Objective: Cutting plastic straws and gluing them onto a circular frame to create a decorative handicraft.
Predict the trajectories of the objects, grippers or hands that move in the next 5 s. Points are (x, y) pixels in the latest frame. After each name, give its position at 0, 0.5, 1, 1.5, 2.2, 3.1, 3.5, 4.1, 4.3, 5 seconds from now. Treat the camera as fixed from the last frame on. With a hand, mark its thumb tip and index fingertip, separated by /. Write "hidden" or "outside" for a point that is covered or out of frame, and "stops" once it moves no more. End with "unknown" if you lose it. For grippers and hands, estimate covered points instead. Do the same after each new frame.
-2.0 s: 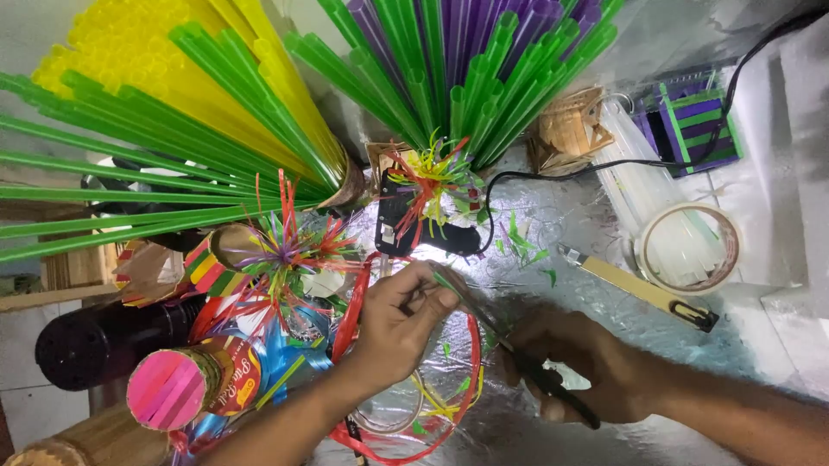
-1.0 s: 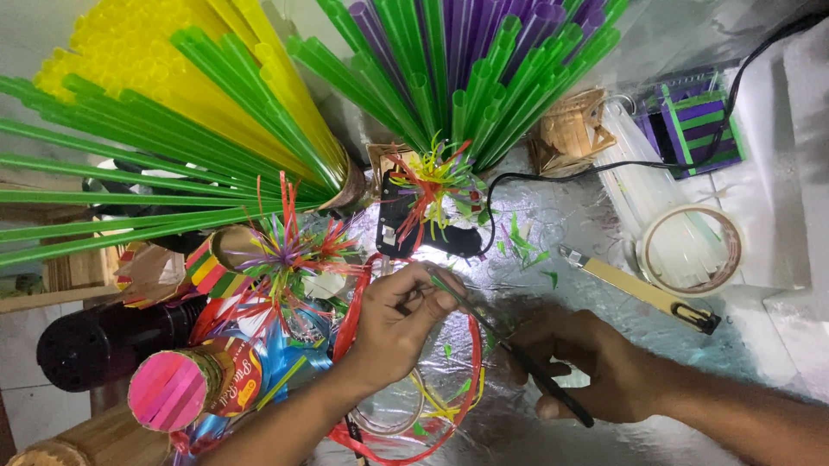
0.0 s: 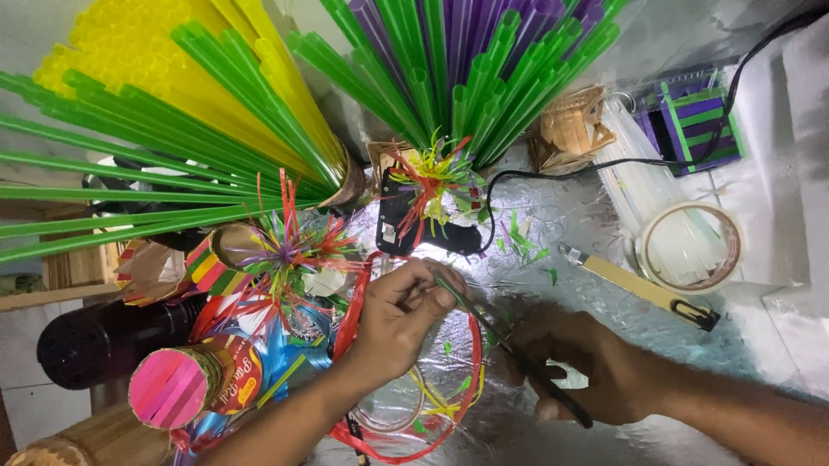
black scissors: (518, 360) (516, 355) (515, 350) (517, 352) (548, 346) (538, 318) (550, 312) (583, 342) (586, 343) (573, 326)
small green straw piece: (443, 282) (440, 278) (439, 275) (444, 280) (458, 277) (490, 302) (499, 296) (499, 305) (498, 312) (500, 320)
left hand: (454, 290)/(457, 296) (452, 288)/(456, 290) (451, 287)/(456, 287) (459, 293)/(460, 295) (461, 295)/(454, 252) (490, 311)/(480, 290) (501, 306)/(492, 278) (498, 316)/(492, 285) (495, 315)/(492, 290) (494, 320)/(498, 309)
right hand: (546, 412)/(513, 354) (539, 409)/(516, 347) (535, 409)/(510, 348) (537, 407)/(513, 354) (542, 369)/(546, 294) (489, 324)/(490, 306) (501, 327)/(501, 293) (499, 335)/(505, 308) stops

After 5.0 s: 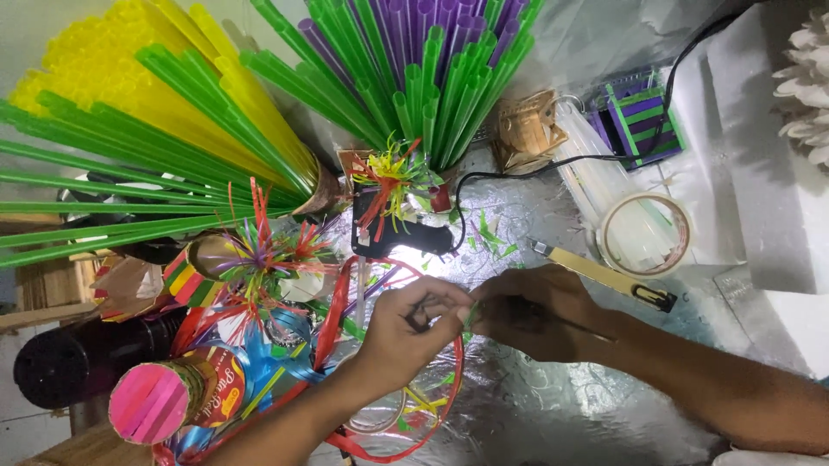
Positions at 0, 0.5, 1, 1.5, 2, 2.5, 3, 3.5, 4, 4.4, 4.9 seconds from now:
black scissors: (538, 313) (543, 307) (531, 298) (514, 311) (490, 303) (489, 301) (487, 303) stops
small green straw piece: (471, 313) (471, 311) (448, 278) (446, 280) (461, 295) (452, 295) stops
left hand: (466, 314)/(469, 303) (464, 314)/(473, 305) (436, 289)/(436, 278) (430, 288)/(431, 284) (442, 300)/(448, 291) (448, 294)/(460, 283) (446, 292)/(456, 284) (445, 292)/(457, 283) (443, 287)/(458, 287) (443, 289)/(460, 287) (443, 296)/(455, 289)
right hand: (476, 326)/(476, 298) (484, 304)/(487, 306) (498, 293)/(481, 298) (485, 320)/(481, 300) (481, 308)/(460, 282) (483, 307)/(467, 293) (481, 309)/(466, 289) (476, 309)/(469, 297) (479, 306)/(462, 295) (479, 306)/(466, 296) (475, 311)/(458, 286)

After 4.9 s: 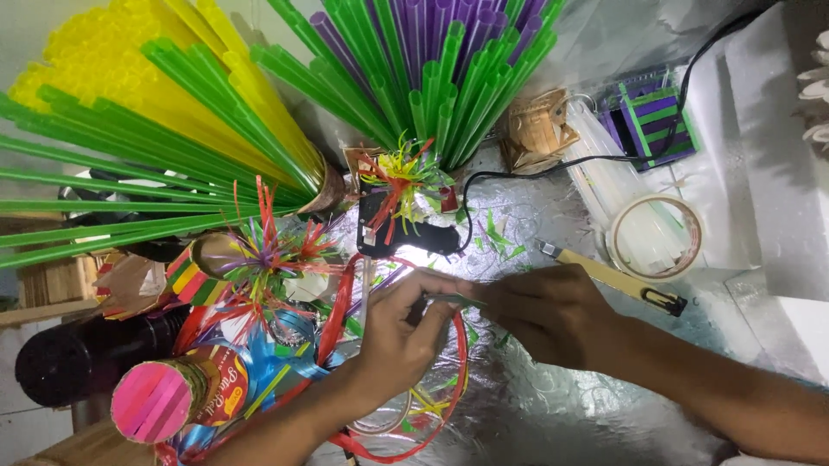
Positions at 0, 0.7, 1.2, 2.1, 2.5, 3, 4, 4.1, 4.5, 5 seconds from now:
black scissors: (490, 307) (486, 309) (482, 313) (488, 314) (492, 317) (495, 319) (496, 326) (495, 325) (491, 326) (493, 316)
small green straw piece: (459, 300) (457, 298) (456, 304) (463, 306) (463, 304) (469, 313) (478, 321) (475, 321) (470, 327) (461, 303)
left hand: (450, 297)/(463, 290) (460, 305)/(460, 296) (452, 308)/(452, 308) (458, 307)/(470, 296) (466, 312)/(459, 322) (455, 309)/(470, 299) (453, 316)/(464, 307) (452, 310)/(470, 304) (460, 317)/(468, 309) (460, 310)/(453, 321)
right hand: (482, 313)/(467, 288) (492, 310)/(468, 286) (493, 313)/(459, 296) (490, 316)/(462, 284) (490, 319)/(465, 285) (490, 328)/(462, 295) (487, 338)/(463, 293) (491, 334)/(465, 298) (497, 318)/(463, 303) (485, 315)/(466, 284)

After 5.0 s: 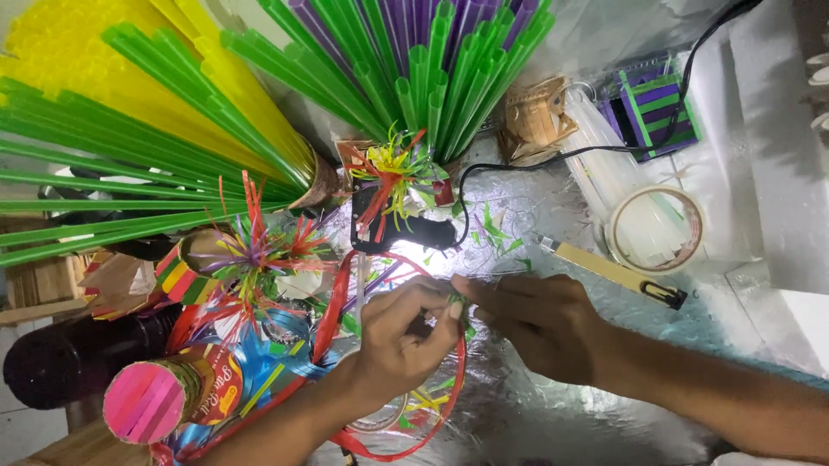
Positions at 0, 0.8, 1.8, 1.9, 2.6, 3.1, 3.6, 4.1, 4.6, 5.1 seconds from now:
small green straw piece: (457, 300) (466, 313) (461, 299) (463, 304) (461, 307) (476, 309) (462, 300) (471, 309) (460, 301) (470, 322)
left hand: (456, 307)/(449, 318) (451, 303)/(465, 290) (455, 300)/(465, 291) (455, 303)/(469, 292) (461, 314)/(445, 337) (460, 306)/(472, 304) (462, 313)/(446, 332) (458, 311)/(444, 334) (456, 318)/(448, 329) (456, 313)/(471, 303)
right hand: (482, 312)/(463, 280) (484, 314)/(460, 291) (488, 314)/(463, 281) (488, 317)/(465, 283) (492, 314)/(465, 287) (493, 326)/(466, 279) (485, 308)/(468, 273) (489, 326)/(463, 289) (491, 318)/(467, 280) (490, 330)/(464, 305)

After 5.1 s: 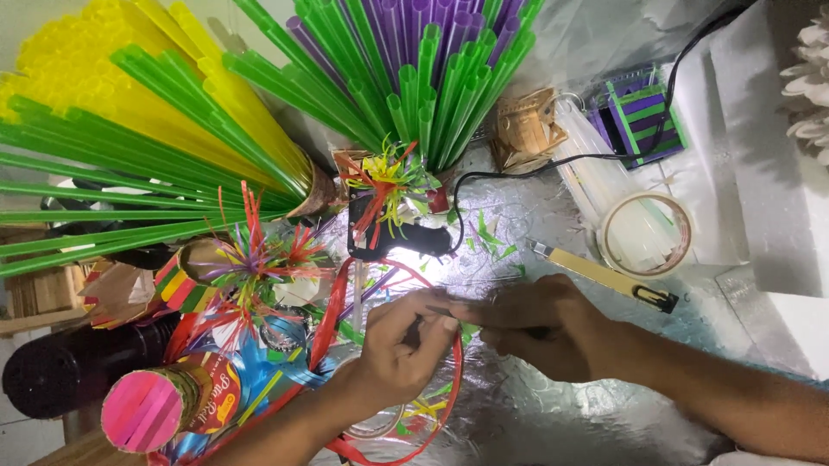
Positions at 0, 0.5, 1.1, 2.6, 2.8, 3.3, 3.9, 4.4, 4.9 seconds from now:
black scissors: (495, 325) (492, 317) (487, 316) (522, 267) (515, 299) (499, 302) (498, 309) stops
small green straw piece: (465, 328) (456, 309) (449, 303) (487, 334) (446, 293) (453, 293) (449, 294) (457, 305) (463, 310)
left hand: (451, 318)/(465, 309) (449, 321)/(448, 330) (450, 318)/(440, 335) (468, 349)/(462, 357) (431, 304)/(428, 315) (447, 304)/(447, 300) (447, 299)/(456, 286) (459, 318)/(444, 331) (443, 306)/(461, 296)
right hand: (484, 335)/(459, 311) (485, 328)/(464, 287) (484, 315)/(457, 290) (505, 269)/(489, 232) (499, 311)/(483, 253) (484, 310)/(456, 275) (480, 307)/(449, 282) (477, 311)/(455, 282) (480, 320)/(455, 295)

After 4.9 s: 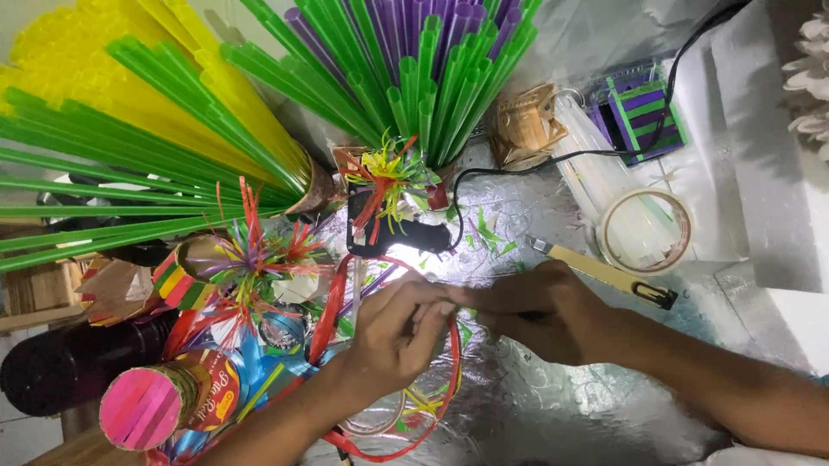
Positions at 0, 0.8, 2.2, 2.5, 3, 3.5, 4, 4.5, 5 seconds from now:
black scissors: (495, 311) (494, 316) (491, 308) (495, 308) (488, 311) (493, 307) (508, 300) (490, 310) (495, 303)
small green straw piece: (462, 307) (459, 311) (451, 293) (459, 302) (450, 296) (460, 303) (455, 283) (454, 294) (455, 295)
left hand: (442, 303)/(460, 293) (440, 307)/(447, 304) (445, 306)/(436, 320) (441, 301)/(457, 289) (446, 310)/(437, 323) (444, 304)/(435, 321) (439, 300)/(446, 302) stops
right hand: (479, 317)/(454, 292) (478, 316)/(453, 288) (478, 301)/(456, 278) (476, 319)/(454, 277) (479, 300)/(458, 280) (476, 313)/(452, 282) (487, 297)/(470, 270) (480, 295)/(457, 278) (477, 311)/(457, 273)

